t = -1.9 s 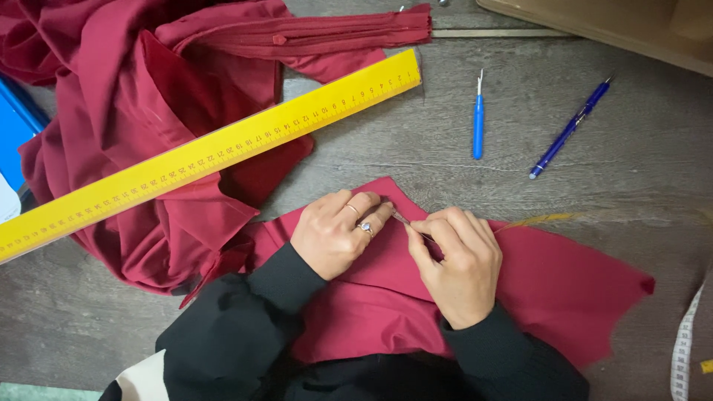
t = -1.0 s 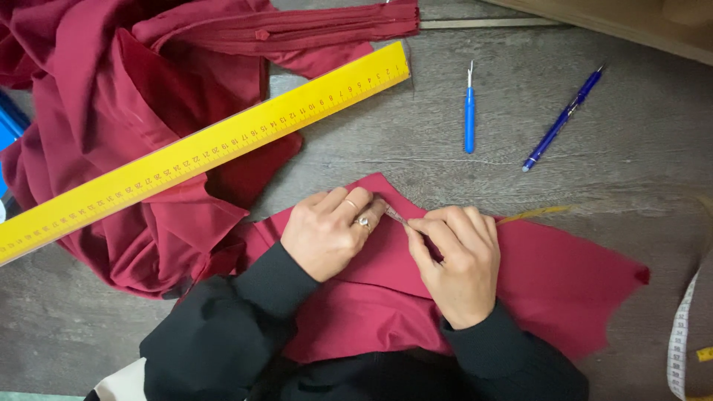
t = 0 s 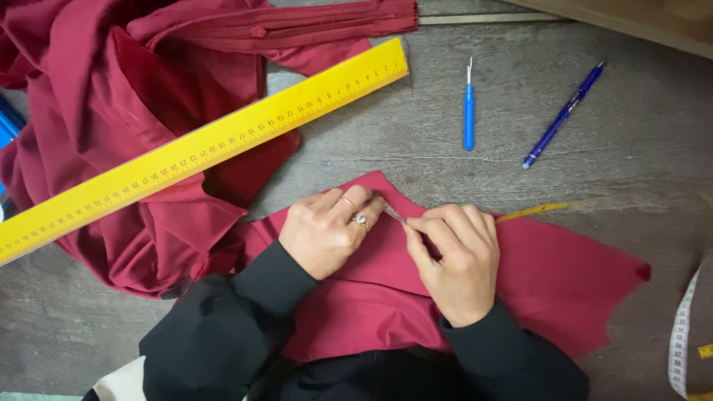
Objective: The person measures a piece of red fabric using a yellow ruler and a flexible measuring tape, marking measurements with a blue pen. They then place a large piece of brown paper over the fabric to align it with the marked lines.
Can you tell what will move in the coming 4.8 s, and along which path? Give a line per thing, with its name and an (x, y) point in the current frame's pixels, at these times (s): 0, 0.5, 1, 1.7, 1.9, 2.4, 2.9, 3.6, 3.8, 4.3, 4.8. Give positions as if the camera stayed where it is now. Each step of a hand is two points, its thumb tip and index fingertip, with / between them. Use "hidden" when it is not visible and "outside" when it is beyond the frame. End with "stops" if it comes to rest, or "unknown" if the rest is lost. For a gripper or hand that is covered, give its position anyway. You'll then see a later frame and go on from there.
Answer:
white and yellow measuring tape: (543, 208) (551, 205) (554, 205) (699, 276) (698, 275) (701, 269) (706, 265) stops
left hand: (370, 207)/(377, 204) (373, 203)/(379, 204) (375, 201)/(375, 209) (402, 215)/(392, 217) (407, 216)/(396, 220) (409, 215)/(397, 220) (407, 214)/(397, 219) (404, 210)/(398, 218) (405, 210)/(399, 218) (414, 219)/(409, 221) (443, 226)/(428, 233)
right hand: (413, 224)/(413, 227) (417, 222)/(416, 224) (420, 221)/(418, 223) (419, 223)/(418, 224) (420, 224)/(420, 224) (452, 238)/(455, 231) (457, 234)/(455, 233) (458, 231)/(456, 230) (457, 230)/(456, 230) (456, 230)/(456, 230) (470, 234)/(470, 231)

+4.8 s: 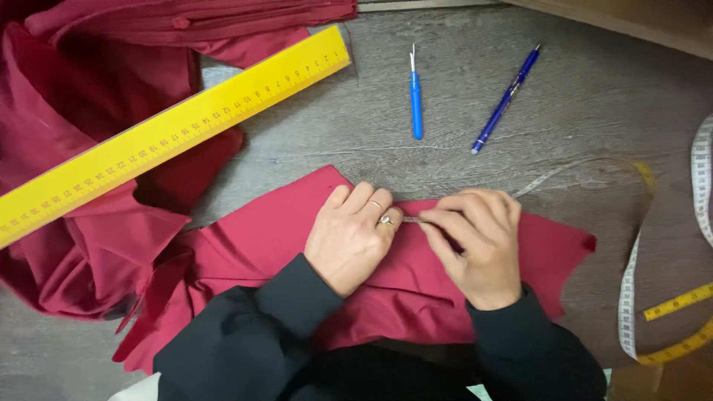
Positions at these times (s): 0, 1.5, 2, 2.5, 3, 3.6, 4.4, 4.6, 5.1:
white and yellow measuring tape: (639, 234) (647, 230) (651, 230) (655, 227) (661, 233) stops
left hand: (399, 216)/(386, 224) (392, 211)/(389, 220) (430, 214)/(423, 221) (437, 215)/(427, 222) (435, 213)/(423, 223) (434, 210)/(429, 219) (432, 211)/(426, 220) (449, 214)/(443, 221) (472, 216)/(463, 223)
right hand: (426, 221)/(426, 219) (458, 216)/(455, 216) (457, 214)/(455, 216) (481, 221)/(482, 215) (495, 223)/(492, 223) (496, 220)/(493, 221) (496, 220)/(493, 220) (495, 219)/(493, 221) (509, 224)/(509, 218)

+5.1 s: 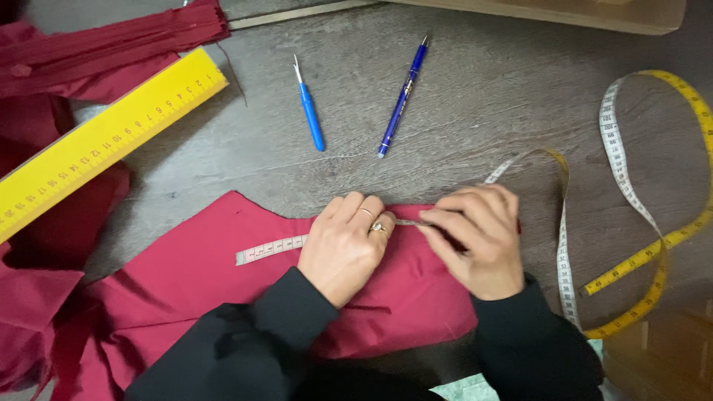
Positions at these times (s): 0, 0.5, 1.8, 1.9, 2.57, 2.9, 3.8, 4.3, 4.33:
white and yellow measuring tape: (563, 217) (574, 225) (575, 226) (576, 226) (576, 228) (639, 194) (656, 259) (681, 246) (684, 244)
left hand: (387, 220)/(380, 229) (388, 219)/(378, 230) (384, 213)/(380, 226) (384, 213)/(381, 226) (420, 219)/(415, 227) (417, 219)/(411, 226) (415, 218)/(410, 228) (422, 217)/(415, 221) (422, 217)/(416, 220)
right hand: (424, 223)/(422, 217) (457, 230)/(455, 229) (447, 225)/(443, 226) (448, 224)/(444, 226) (449, 225)/(444, 224) (534, 180)/(524, 173) (522, 242)/(520, 228) (540, 233)/(536, 236) (540, 233)/(535, 235)

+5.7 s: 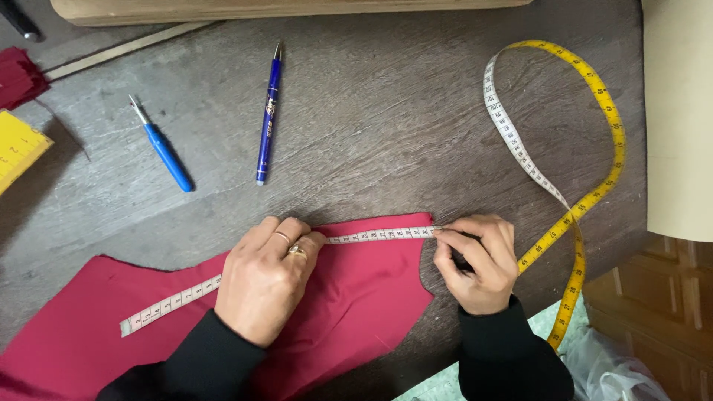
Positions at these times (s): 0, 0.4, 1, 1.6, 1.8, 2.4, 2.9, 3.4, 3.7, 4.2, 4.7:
white and yellow measuring tape: (569, 217) (570, 218) (571, 216) (571, 216) (571, 216) (570, 216) (571, 215) (570, 217) (570, 218) (572, 220) (504, 70)
left hand: (318, 236)/(314, 242) (317, 238)/(316, 242) (318, 238)/(316, 241) (318, 238)/(316, 240) (319, 239)/(314, 244) (318, 238)/(316, 241) (318, 237)/(315, 242) (317, 238)/(317, 238) (316, 235)/(312, 244) (264, 258)/(264, 263) (180, 157)/(180, 147)
right hand: (445, 228)/(438, 234) (444, 229)/(438, 233) (444, 229)/(438, 234) (444, 228)/(438, 234) (444, 229)/(438, 234) (445, 229)/(439, 234) (446, 229)/(438, 234) (443, 229)/(438, 233) (442, 229)/(437, 235) (442, 236)/(435, 230) (559, 95)/(564, 52)

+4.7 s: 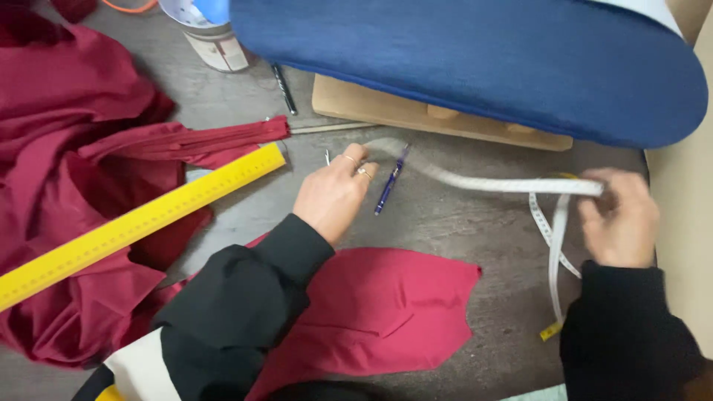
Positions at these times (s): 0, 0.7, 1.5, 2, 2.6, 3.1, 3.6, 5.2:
white and yellow measuring tape: (546, 187) (576, 174) stops
cut red fabric piece: (329, 315) (329, 315) (329, 315) (329, 315) (329, 315) (329, 315) (329, 315) (314, 325)
curled brown paper pattern: (685, 223) (685, 223) (685, 223) outside outside outside outside hidden
left hand: (357, 186)/(363, 180) (196, 286)/(193, 264) (269, 285)/(267, 263) (401, 280)/(404, 258) (417, 287)/(422, 266) (442, 292)/(446, 271) (512, 311)/(510, 286) (377, 383)/(365, 368)
right hand: (581, 207)/(584, 183) (533, 297)/(543, 276) (712, 250)/outside outside outside outside outside unknown

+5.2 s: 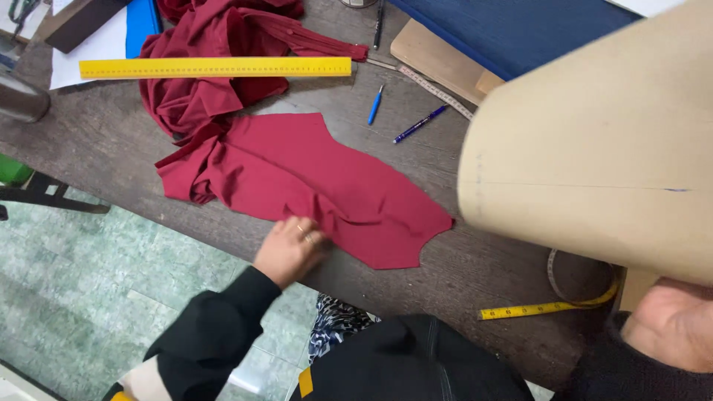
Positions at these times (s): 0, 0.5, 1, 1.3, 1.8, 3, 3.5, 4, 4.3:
cut red fabric piece: (306, 187) (317, 190) (332, 192) (332, 191) (309, 174) (278, 121) (292, 167) (307, 188) (319, 197)
curled brown paper pattern: hidden hidden (574, 204) (591, 240) (564, 208) stops
left hand: (326, 252)/(322, 234) (387, 245)/(380, 234) (268, 225)/(262, 182) (236, 175)/(208, 152) (184, 115)/(177, 116) (48, 22)/(63, 26) (129, 130)/(121, 133) (142, 177)/(134, 172) (296, 131)/(297, 125)

